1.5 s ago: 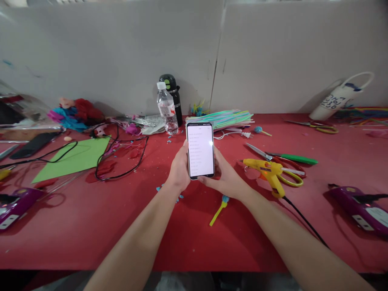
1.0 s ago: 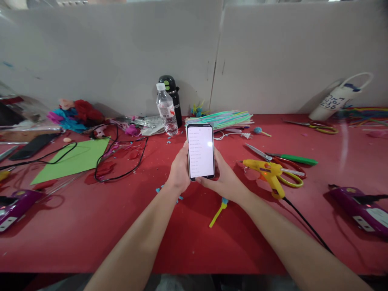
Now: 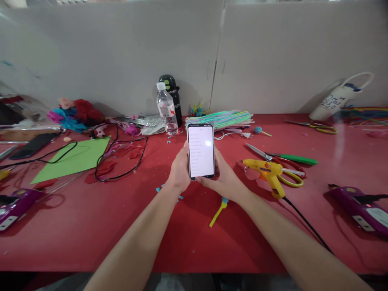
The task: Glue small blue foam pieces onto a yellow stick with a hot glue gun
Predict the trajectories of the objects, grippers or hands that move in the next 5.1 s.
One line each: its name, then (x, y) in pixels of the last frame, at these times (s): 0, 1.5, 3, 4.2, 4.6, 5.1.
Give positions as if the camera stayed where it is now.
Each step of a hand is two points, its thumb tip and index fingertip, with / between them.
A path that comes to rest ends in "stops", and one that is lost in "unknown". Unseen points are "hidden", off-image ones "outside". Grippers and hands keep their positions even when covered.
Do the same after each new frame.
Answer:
left hand: (189, 142)/(201, 139) (188, 142)/(200, 139) (188, 142)/(199, 139) (188, 141)/(200, 136) (188, 141)/(201, 140) (198, 147)/(199, 141)
right hand: (197, 178)/(203, 144) (197, 178)/(202, 144) (197, 182)/(205, 142) (197, 180)/(206, 141) (198, 181)/(212, 138) (199, 178)/(208, 141)

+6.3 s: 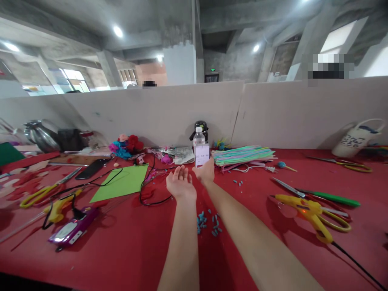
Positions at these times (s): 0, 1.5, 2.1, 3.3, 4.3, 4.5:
smartphone: (202, 156) (212, 157) stops
left hand: (172, 172)/(179, 168) (250, 202)/(249, 200) (258, 206)/(253, 204) (267, 213)/(273, 215) (215, 215)/(213, 213) (220, 210)/(216, 210)
right hand: (195, 168)/(207, 158) (308, 256)/(301, 258) (306, 248)/(301, 251) (273, 225)/(269, 227) (283, 222)/(275, 217) (281, 226)/(274, 221)

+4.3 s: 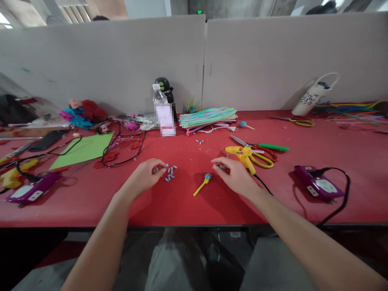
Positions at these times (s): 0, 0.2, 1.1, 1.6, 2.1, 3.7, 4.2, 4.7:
yellow hot glue gun: (243, 154) (243, 154) (243, 154) (243, 154) (242, 153) (228, 166) (228, 166) (234, 162)
yellow stick with blue foam tip: (202, 184) (202, 184) (202, 184) (202, 184) (202, 184) (200, 169) stops
left hand: (165, 168)/(166, 168) (171, 165)/(169, 166) (196, 152)/(195, 152) (199, 164)/(200, 165) (203, 175)/(197, 177) (201, 171)/(197, 174) stops
right hand: (215, 167)/(212, 164) (214, 170)/(211, 168) (230, 184)/(242, 193) (238, 160)/(240, 155) (233, 159)/(237, 158) (224, 172)/(222, 174) (224, 172)/(223, 174) unknown

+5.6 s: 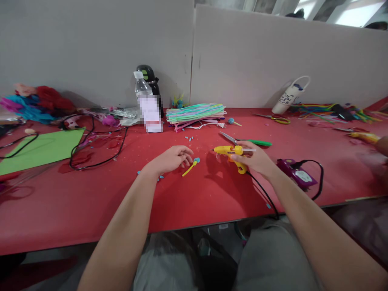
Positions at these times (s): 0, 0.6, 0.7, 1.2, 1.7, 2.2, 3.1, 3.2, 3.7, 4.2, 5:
yellow stick with blue foam tip: (192, 167) (192, 167) (192, 167) (192, 167) (192, 167) (192, 167) (192, 167) (195, 166) (196, 153) (190, 144) (213, 152)
small blue foam piece: hidden hidden hidden hidden hidden (207, 162) (209, 162) (208, 162) (210, 163) (213, 162) (217, 154)
left hand: (190, 159)/(193, 156) (203, 182)/(211, 156) (202, 183)/(211, 159) (202, 180)/(209, 160) (203, 178)/(210, 160) (210, 165)/(206, 166) (193, 167)/(187, 167) (197, 168)/(188, 168) (192, 156)/(189, 159) (184, 148)/(187, 150) (205, 158)/(207, 160)
right hand: (232, 154)/(235, 145) (202, 182)/(195, 183) (201, 182)/(198, 185) (200, 178)/(201, 184) (200, 177)/(200, 183) (209, 163)/(209, 166) (211, 161)/(213, 165) (211, 162)/(214, 166) (213, 162)/(216, 166) (217, 162)/(218, 166) (222, 154)/(222, 158)

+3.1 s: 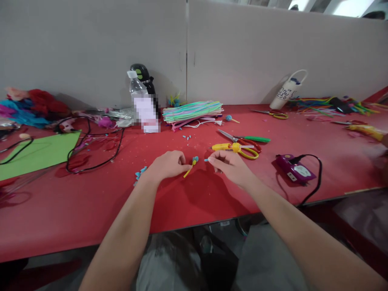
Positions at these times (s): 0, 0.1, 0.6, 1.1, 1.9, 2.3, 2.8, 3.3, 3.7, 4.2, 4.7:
yellow stick with blue foam tip: (192, 167) (192, 166) (192, 152) (186, 144) (208, 151) (209, 153) (210, 153) stops
small blue foam piece: (206, 160) (206, 161) (208, 161) (210, 160) (215, 152) stops
left hand: (191, 166)/(185, 166) (195, 167)/(187, 168) (190, 155)/(187, 158) (182, 147)/(184, 149) (202, 156)/(205, 159) (203, 157)/(206, 159) (204, 157)/(207, 159) (204, 158)/(207, 159) stops
right hand: (209, 159)/(211, 163) (209, 160)/(211, 165) (211, 161)/(213, 164) (214, 160)/(216, 164) (219, 152)/(219, 156) (219, 152)/(219, 156) (219, 153)/(220, 156) (218, 152)/(220, 156) (222, 150)/(220, 148) (216, 156)/(215, 152) (216, 155)/(215, 152)

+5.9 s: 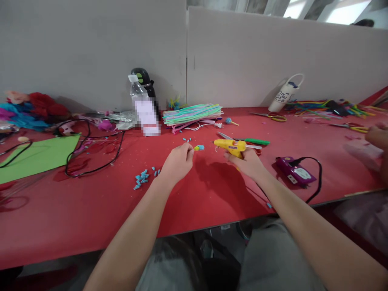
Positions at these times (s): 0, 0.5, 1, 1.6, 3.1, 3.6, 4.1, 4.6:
yellow hot glue gun: (234, 147) (229, 151) (229, 151) (228, 150) (232, 150) (227, 154) stops
yellow stick with blue foam tip: (197, 149) (198, 148) (198, 148) (198, 148) (198, 146) (208, 142) (212, 148) (213, 147)
left hand: (193, 151)/(193, 155) (194, 151)/(195, 154) (194, 151)/(195, 154) (195, 151)/(195, 154) (194, 150)/(194, 153) (203, 151)/(203, 150) (206, 156)/(206, 154) (207, 157)/(207, 155)
right hand: (225, 155)/(226, 153) (219, 158)/(217, 157) (219, 158)/(216, 156) (218, 157)/(214, 153) (227, 160)/(234, 160) unknown

